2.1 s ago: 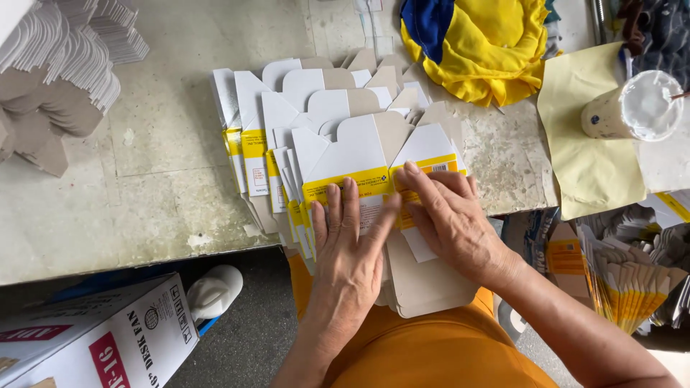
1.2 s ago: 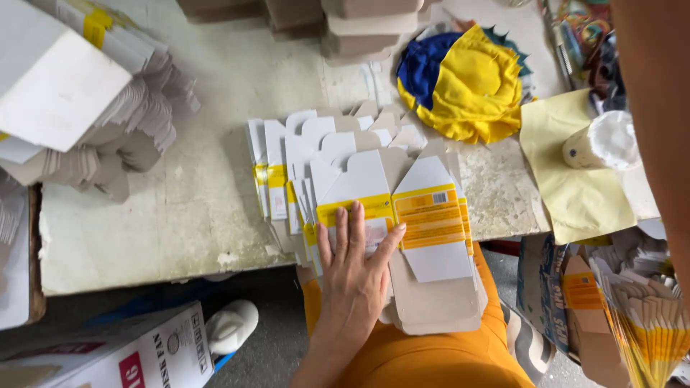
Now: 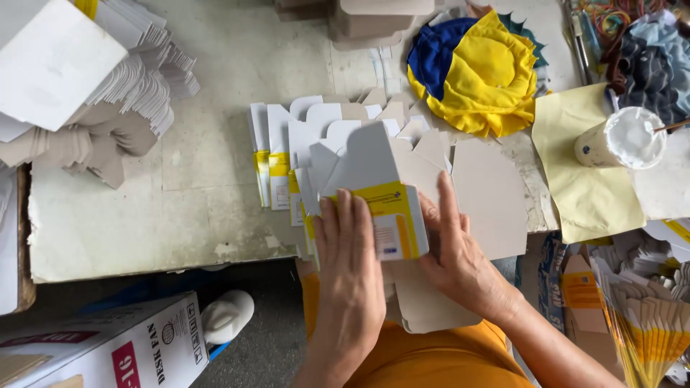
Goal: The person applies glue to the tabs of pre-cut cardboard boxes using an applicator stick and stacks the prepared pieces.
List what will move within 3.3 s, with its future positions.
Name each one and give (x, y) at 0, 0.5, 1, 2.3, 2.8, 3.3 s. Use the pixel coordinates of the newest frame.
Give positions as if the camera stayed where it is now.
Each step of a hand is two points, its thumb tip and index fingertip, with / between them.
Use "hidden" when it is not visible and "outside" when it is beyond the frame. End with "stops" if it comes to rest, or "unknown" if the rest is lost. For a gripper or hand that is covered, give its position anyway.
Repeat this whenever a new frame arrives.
left hand: (366, 246)/(347, 206) (385, 253)/(364, 208) (384, 262)/(370, 222) (392, 257)/(371, 214) stops
right hand: (420, 250)/(439, 177) (425, 241)/(433, 183) (606, 171)/(588, 157) (432, 215)/(413, 208) (430, 213)/(407, 204) (438, 223)/(416, 211)

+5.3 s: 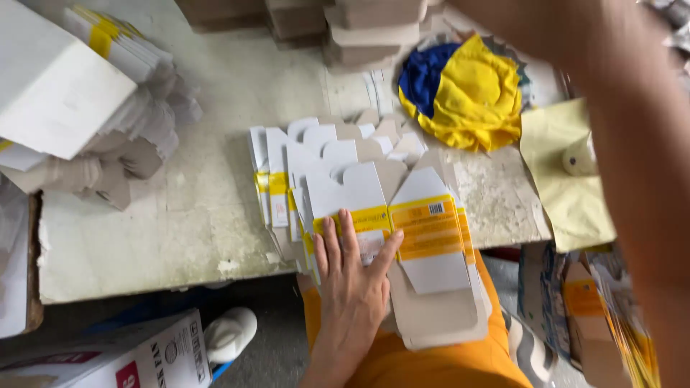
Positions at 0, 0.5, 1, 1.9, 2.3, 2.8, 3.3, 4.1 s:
white and yellow cardboard box blank: hidden hidden hidden (380, 238) (402, 238) (398, 235) stops
left hand: (380, 269)/(396, 228) (382, 266)/(394, 228) (376, 260)/(392, 224) (347, 304)/(344, 282) (356, 270)/(348, 222) (381, 265)/(353, 224) stops

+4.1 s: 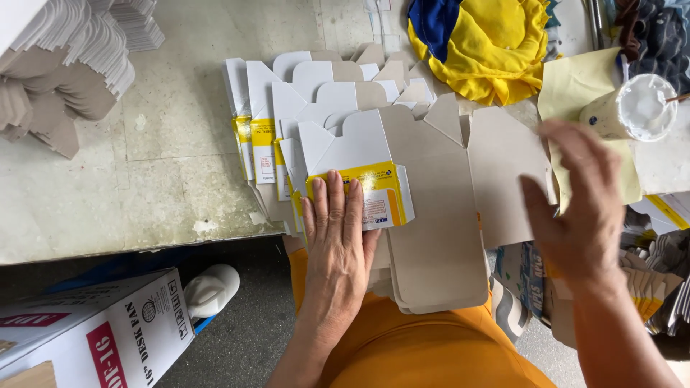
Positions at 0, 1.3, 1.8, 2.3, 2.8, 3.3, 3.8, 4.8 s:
white and yellow cardboard box blank: (408, 196) (389, 199) (390, 199) (387, 198) hidden hidden hidden hidden
white and yellow cardboard box blank: hidden hidden hidden (376, 23) (379, 190) (411, 190) (402, 196) (409, 199)
left hand: (380, 226)/(353, 184) (376, 231)/(397, 194) (375, 229)/(396, 199) (371, 227)/(391, 195) (353, 249)/(352, 257) (357, 217)/(343, 170) (381, 234)/(365, 184) (380, 235)/(370, 192)
right hand: (528, 178)/(545, 127) (451, 38)/outside unknown

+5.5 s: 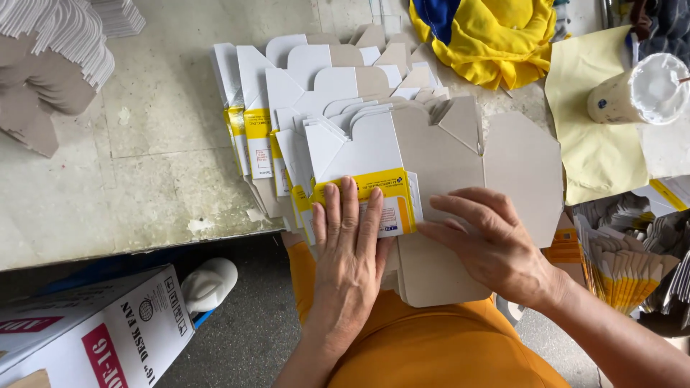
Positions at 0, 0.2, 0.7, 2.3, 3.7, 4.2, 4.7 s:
white and yellow cardboard box blank: (412, 199) (409, 201) (409, 201) (406, 194) (404, 211) (402, 214) (398, 219)
left hand: (392, 241)/(372, 195) (391, 238)/(372, 195) (390, 238)/(371, 192) (387, 236)/(365, 191) (387, 241)/(411, 205) (384, 241)/(408, 211) (381, 249)/(407, 216)
right hand: (445, 230)/(423, 216) (446, 202)/(411, 183) (443, 216)/(415, 193) (549, 371)/outside outside unknown

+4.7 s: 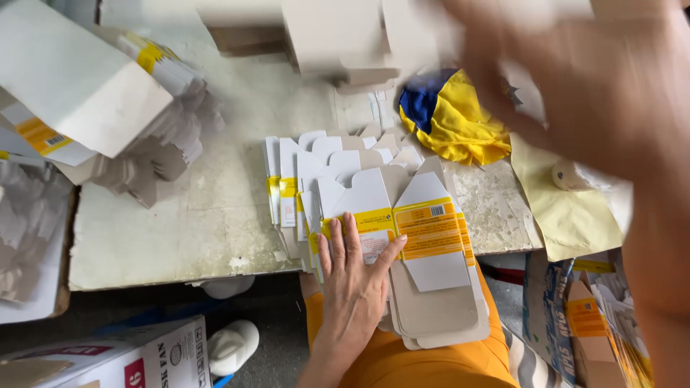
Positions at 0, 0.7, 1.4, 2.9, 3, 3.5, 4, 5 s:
white and yellow cardboard box blank: hidden (391, 234) (409, 231) (417, 233) (418, 232) (418, 232) (416, 231) (401, 224)
left hand: (382, 265)/(400, 232) (353, 291)/(351, 275) (394, 258)/(374, 214) (406, 264)/(383, 222) (407, 264)/(384, 222) (407, 264)/(384, 223) (406, 265)/(382, 224) (394, 259)/(409, 224)

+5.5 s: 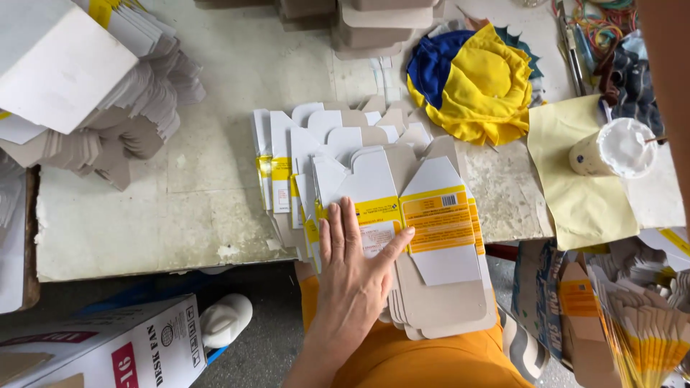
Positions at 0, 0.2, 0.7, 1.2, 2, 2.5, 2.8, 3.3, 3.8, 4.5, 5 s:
white and yellow cardboard box blank: (402, 228) (401, 229) (434, 301) hidden hidden hidden hidden hidden hidden hidden hidden
white and yellow cardboard box blank: hidden hidden (386, 190) (389, 235) (413, 245) (414, 246) (409, 246) (416, 238) stops
left hand: (387, 256)/(408, 224) (388, 257)/(407, 226) (389, 264)/(407, 233) (366, 300)/(366, 292) (396, 281)/(380, 232) (398, 280)/(381, 235) (392, 276)/(372, 234) (403, 270)/(378, 227) stops

